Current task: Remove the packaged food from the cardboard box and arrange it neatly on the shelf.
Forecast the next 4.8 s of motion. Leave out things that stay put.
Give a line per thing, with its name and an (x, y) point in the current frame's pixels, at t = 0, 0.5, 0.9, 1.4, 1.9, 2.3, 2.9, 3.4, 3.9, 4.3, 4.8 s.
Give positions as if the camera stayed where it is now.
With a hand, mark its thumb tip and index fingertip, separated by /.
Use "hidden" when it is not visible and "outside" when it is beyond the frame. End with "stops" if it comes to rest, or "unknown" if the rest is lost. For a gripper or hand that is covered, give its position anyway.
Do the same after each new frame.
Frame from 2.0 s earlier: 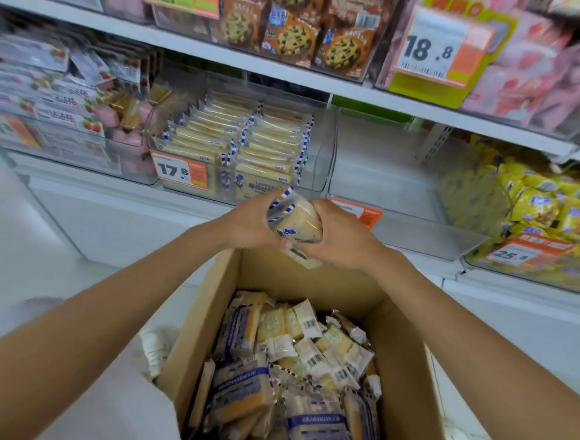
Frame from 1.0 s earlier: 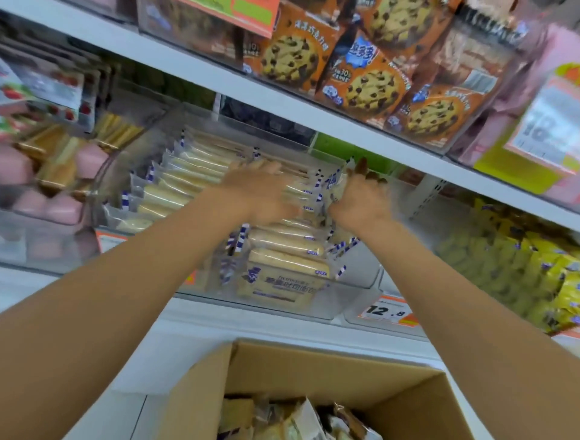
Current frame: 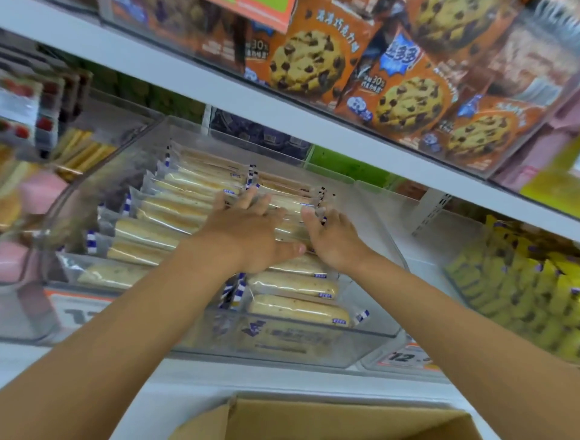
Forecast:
wrapped toast pack with blue trim: hidden hidden hidden hidden outside outside outside outside outside (396, 286) (380, 284)
left hand: (305, 245)/(287, 204) (305, 247)/(285, 205) (315, 289)/(311, 285) outside outside outside outside outside (317, 267)/(307, 236) (320, 282)/(305, 238) (322, 280)/(306, 237)
right hand: (304, 209)/(313, 219) (300, 203)/(313, 198) (359, 297)/(353, 286) outside outside outside outside outside/(393, 425) (387, 243)/(440, 235) (376, 240)/(402, 212) (349, 243)/(350, 189)

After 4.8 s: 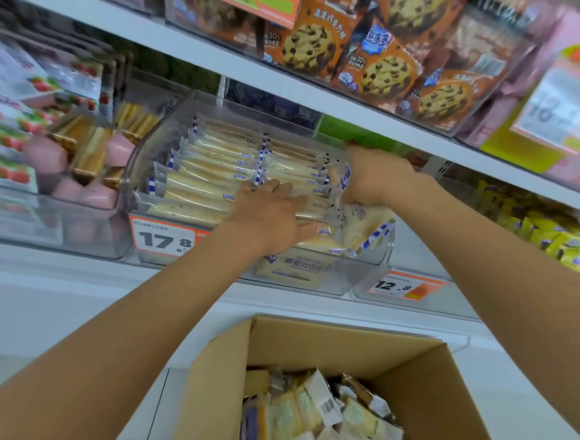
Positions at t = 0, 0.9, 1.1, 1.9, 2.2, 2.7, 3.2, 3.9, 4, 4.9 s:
wrapped toast pack with blue trim: (362, 218) (359, 228) (351, 239) (361, 259) stops
wrapped toast pack with blue trim: outside outside outside outside outside outside outside (302, 418) (297, 417) (319, 357)
wrapped toast pack with blue trim: outside outside outside outside outside outside outside outside outside (356, 374)
left hand: (322, 222)/(311, 192) (322, 223)/(309, 190) (321, 225)/(310, 189) (319, 229)/(307, 191) (323, 234)/(313, 229) (295, 436)/(293, 427) (301, 398)/(290, 422) (307, 435)/(294, 419) (301, 433)/(292, 417) (353, 367)/(335, 355)
right hand: (345, 196)/(348, 152) (343, 213)/(337, 163) (319, 186)/(334, 164) (312, 193)/(329, 180) (350, 237)/(345, 226) outside (330, 437)/(318, 431) outside outside (371, 356)/(372, 338)

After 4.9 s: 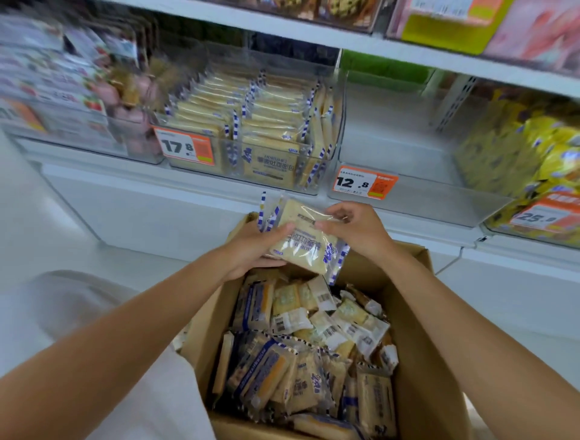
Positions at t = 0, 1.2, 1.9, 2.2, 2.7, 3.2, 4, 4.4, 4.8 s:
wrapped toast pack with blue trim: (305, 239) (237, 88) (233, 49) (241, 51) (238, 53) (228, 48) (227, 55) (227, 55) hidden
left hand: (295, 226)/(294, 228) (193, 47)/(190, 83) (172, 64)/(177, 59) (173, 66)/(178, 63) (174, 67)/(178, 62) (173, 67)/(178, 63) (190, 100)/(192, 97) (274, 270)/(276, 268) (269, 297)/(271, 295)
right hand: (313, 224)/(321, 215) (244, 97)/(244, 96) (222, 49)/(231, 49) (223, 41)/(267, 30) (230, 42)/(269, 30) (216, 66)/(233, 26) (237, 95)/(236, 94) (319, 276)/(313, 275) (288, 353)/(279, 333)

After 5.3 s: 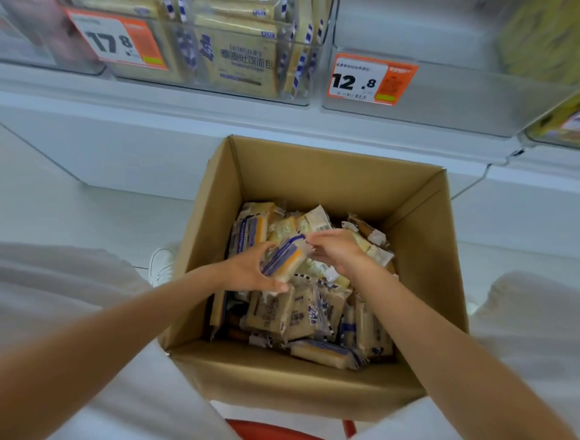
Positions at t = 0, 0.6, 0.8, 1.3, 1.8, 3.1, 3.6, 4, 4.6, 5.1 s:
wrapped toast pack with blue trim: (286, 258) (304, 217) (297, 219) (266, 224) (278, 222) hidden hidden hidden hidden hidden
wrapped toast pack with blue trim: (305, 313) (305, 313) (305, 313) (313, 293) (312, 207) outside outside outside outside outside
left hand: (291, 289)/(279, 246) (289, 205)/(297, 214) (293, 216)/(297, 214) (265, 215)/(265, 210) (301, 216)/(296, 210) outside outside outside outside (167, 42)/(171, 48)
right hand: (305, 241)/(304, 241) (321, 217)/(327, 210) (313, 225)/(310, 221) (322, 284)/(327, 283) (324, 199)/(349, 173) outside outside outside outside (207, 9)/(207, 18)

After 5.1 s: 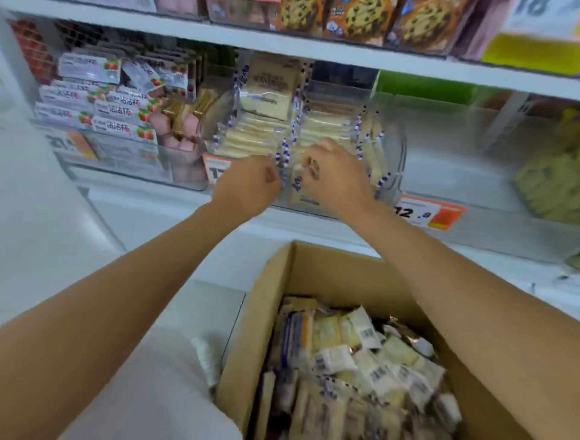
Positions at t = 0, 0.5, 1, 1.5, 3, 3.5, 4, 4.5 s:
wrapped toast pack with blue trim: (296, 337) (296, 337) (296, 337) (349, 345) (340, 251) (271, 117) (266, 97) (265, 94)
left hand: (274, 183)/(276, 186) (309, 300)/(312, 297) (308, 323)/(310, 299) (346, 333)/(336, 324) (324, 229)/(325, 229) (251, 96)/(226, 118) (250, 111)/(241, 94) (248, 105)/(237, 64)
right hand: (309, 165)/(306, 169) (352, 346)/(340, 322) (328, 329)/(310, 316) (346, 319)/(348, 325) (356, 228)/(393, 208) (275, 110)/(288, 119) (269, 108)/(279, 99) (271, 119)/(307, 60)

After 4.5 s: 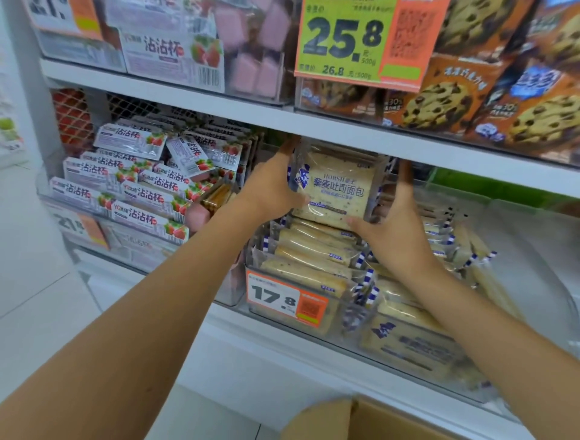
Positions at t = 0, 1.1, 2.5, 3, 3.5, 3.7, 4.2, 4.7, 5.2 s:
wrapped toast pack with blue trim: outside outside outside outside outside outside (372, 305) (338, 208) (333, 206)
left hand: (311, 197)/(303, 148) outside outside outside outside outside (360, 298)/(341, 284) (324, 201)/(301, 176) (311, 214)/(299, 152)
right hand: (341, 218)/(400, 154) outside outside outside outside outside (396, 327)/(397, 312) (349, 223)/(371, 204) (345, 225)/(381, 168)

